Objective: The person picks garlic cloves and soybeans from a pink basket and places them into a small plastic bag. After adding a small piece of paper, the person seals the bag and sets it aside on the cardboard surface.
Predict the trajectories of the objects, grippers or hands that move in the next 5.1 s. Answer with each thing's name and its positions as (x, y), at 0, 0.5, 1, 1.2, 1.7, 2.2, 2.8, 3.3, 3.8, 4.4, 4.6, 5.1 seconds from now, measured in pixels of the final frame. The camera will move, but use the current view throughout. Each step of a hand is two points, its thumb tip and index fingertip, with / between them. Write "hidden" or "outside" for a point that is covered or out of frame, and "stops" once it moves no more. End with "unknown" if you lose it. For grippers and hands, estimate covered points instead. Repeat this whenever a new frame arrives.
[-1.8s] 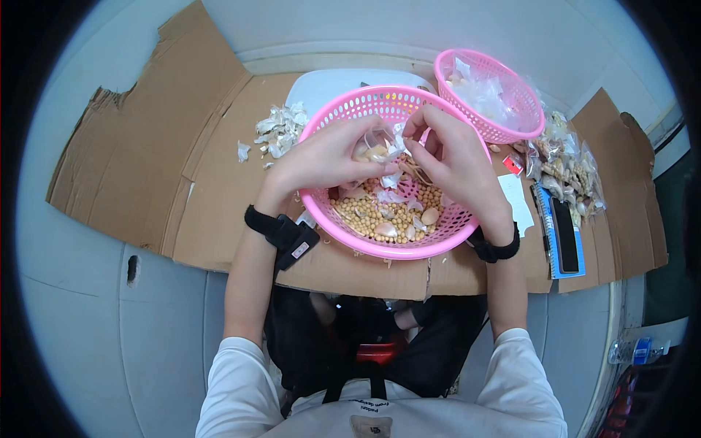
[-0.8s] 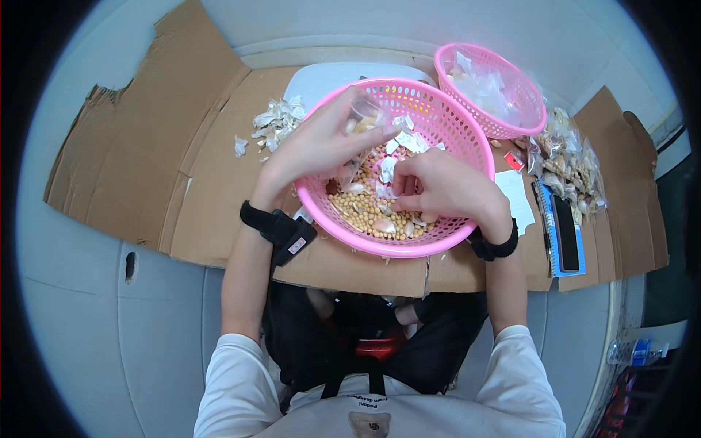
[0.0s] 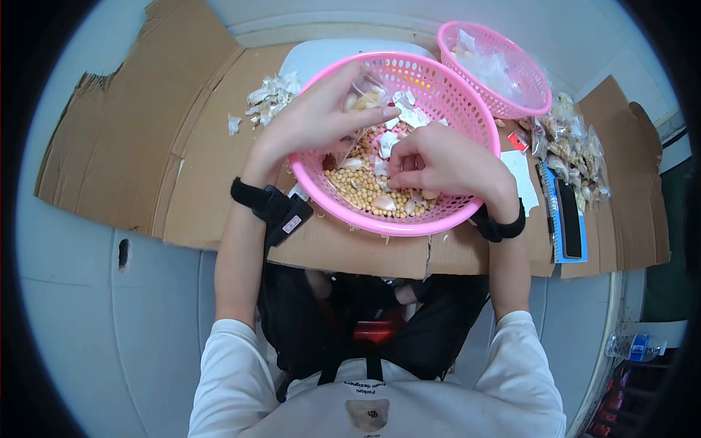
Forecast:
small clear plastic bag of garlic: (366, 96) (345, 142) (347, 135) (339, 142) (366, 103) (370, 104) (372, 110) (373, 113) stops
left hand: (393, 113)/(381, 81) (396, 119)/(374, 94) (389, 113)/(375, 89) (385, 123)/(381, 89) (390, 122)/(378, 87) (395, 125)/(382, 92) (396, 135)/(386, 99) (398, 134)/(389, 105) (393, 139)/(390, 106) (391, 141)/(386, 106) (395, 142)/(389, 106) (388, 141)/(389, 108)
right hand: (400, 177)/(403, 169) (396, 183)/(407, 186) (387, 172)/(409, 174) (385, 173)/(405, 175) (404, 153)/(402, 150) (406, 134)/(404, 125) (412, 111)/(412, 104) (405, 109)/(410, 103) (402, 116)/(407, 112) stops

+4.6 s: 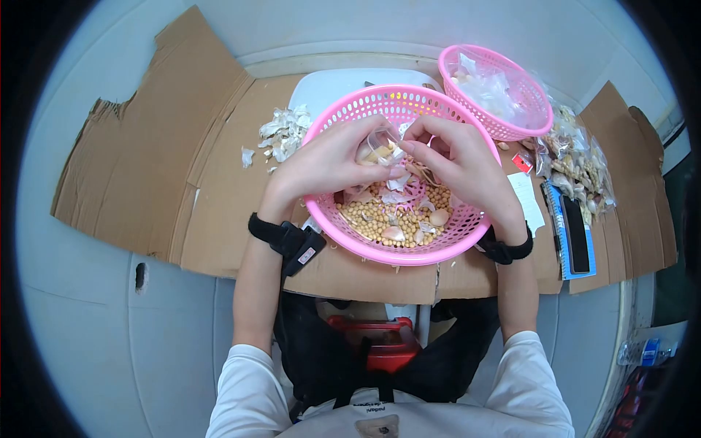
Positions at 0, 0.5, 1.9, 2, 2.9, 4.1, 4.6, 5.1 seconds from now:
left hand: (401, 177)/(395, 140) (395, 175)/(395, 142) (398, 180)/(395, 150) (399, 173)/(400, 137) (402, 181)/(395, 154) (399, 159)/(387, 129) (397, 164)/(390, 131) (403, 166)/(394, 131)
right hand: (405, 149)/(409, 147) (405, 150)/(408, 147) (412, 146)/(407, 135) (412, 148)/(409, 139) (409, 151)/(406, 144) (423, 185)/(419, 179) (414, 189)/(413, 185) (418, 215)/(413, 210)

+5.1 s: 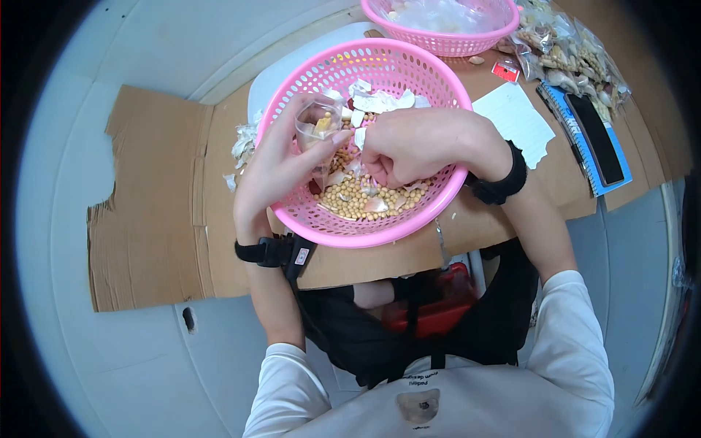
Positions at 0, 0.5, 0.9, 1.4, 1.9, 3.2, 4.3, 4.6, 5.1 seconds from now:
small clear plastic bag of garlic: (319, 124) (320, 125) (318, 126) (323, 127) (332, 133) (319, 118) (321, 121) (323, 120) (319, 133)
left hand: (347, 137)/(330, 103) (342, 134)/(328, 101) (336, 134)/(319, 100) (341, 136)/(323, 105) (347, 151)/(331, 119) (331, 126)/(312, 101) (335, 133)/(321, 108) (337, 135)/(323, 109) (339, 148)/(327, 137)
right hand: (395, 176)/(390, 172) (395, 171)/(390, 169) (364, 144)/(359, 137) (340, 88)/(345, 88) (336, 116)/(333, 107) (354, 150)/(368, 152) (346, 139)/(368, 143) (349, 100)/(353, 103) (359, 101)/(357, 96)

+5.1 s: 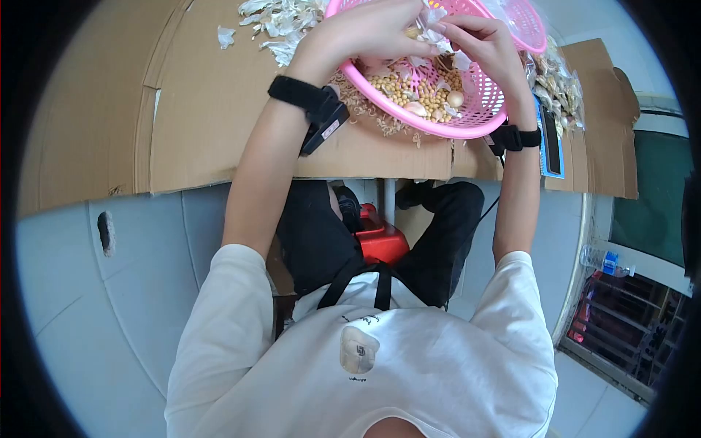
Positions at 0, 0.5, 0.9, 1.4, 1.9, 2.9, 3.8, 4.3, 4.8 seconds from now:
small clear plastic bag of garlic: (418, 30) (420, 32) (421, 33) (419, 34) (423, 29) (431, 17) (424, 13) (417, 13) (414, 15)
left hand: (440, 52)/(414, 35) (441, 61)/(456, 38) (438, 52)/(431, 30) (438, 52)/(433, 27) (446, 59)/(444, 28) (445, 38)/(456, 17) (446, 34)/outside (444, 36)/outside (444, 44)/outside

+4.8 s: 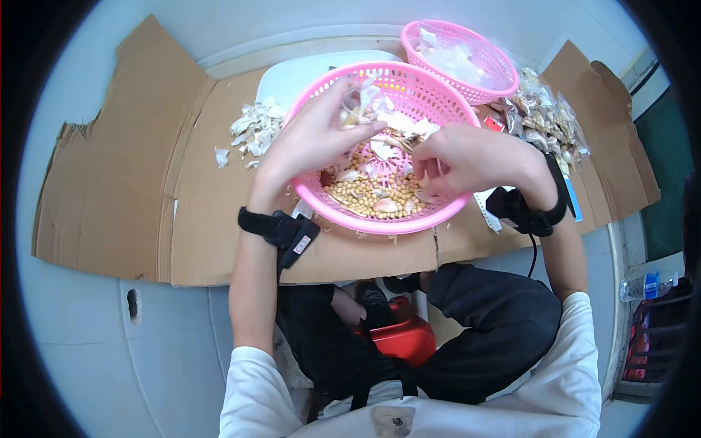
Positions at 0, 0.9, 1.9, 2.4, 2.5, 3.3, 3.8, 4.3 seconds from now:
small clear plastic bag of garlic: (356, 111) (365, 126) (359, 119) (358, 122) (357, 122) (354, 117) (356, 120) (364, 131)
left hand: (386, 131)/(358, 93) (386, 141)/(379, 99) (384, 134)/(362, 105) (387, 137)/(362, 107) (386, 138)/(361, 108) (381, 128)/(361, 102) (386, 134)/(364, 106) (387, 145)/(371, 113)
right hand: (431, 192)/(427, 178) (391, 101)/(383, 100) (406, 87)/(406, 92) (403, 186)/(396, 179) (404, 190)/(400, 183) (396, 147)/(391, 144) (401, 107)/(403, 103) (399, 116)/(380, 111)

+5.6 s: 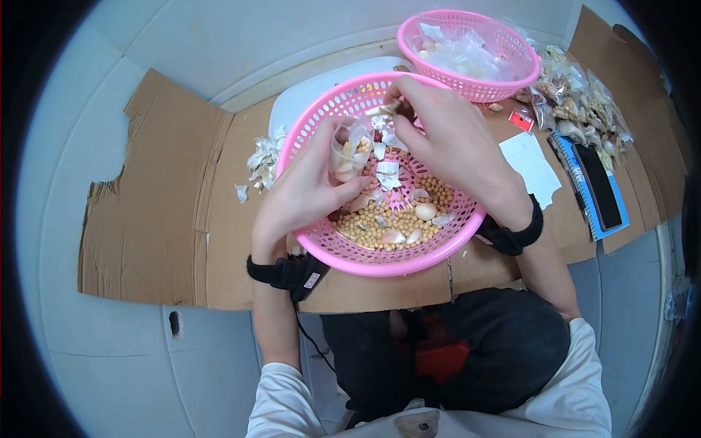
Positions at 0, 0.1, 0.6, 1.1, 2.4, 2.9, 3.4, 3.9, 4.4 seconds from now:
papery piece of garlic skin: hidden hidden hidden hidden hidden hidden (387, 132) (379, 106) (364, 147)
left hand: (372, 179)/(355, 125) (373, 180)/(354, 126) (376, 176)/(354, 125) (374, 173)/(356, 129) (368, 161)/(351, 123) (368, 160)/(351, 123) (369, 161)/(354, 124) (374, 166)/(359, 129) (376, 175)/(362, 135)
right hand: (395, 115)/(398, 100) (398, 108)/(400, 93) (390, 115)/(388, 100) (404, 140)/(407, 130) (415, 163)/(399, 150) (398, 155)/(389, 144) (401, 126)/(403, 110) (393, 101)/(398, 91) (376, 135)/(383, 122)

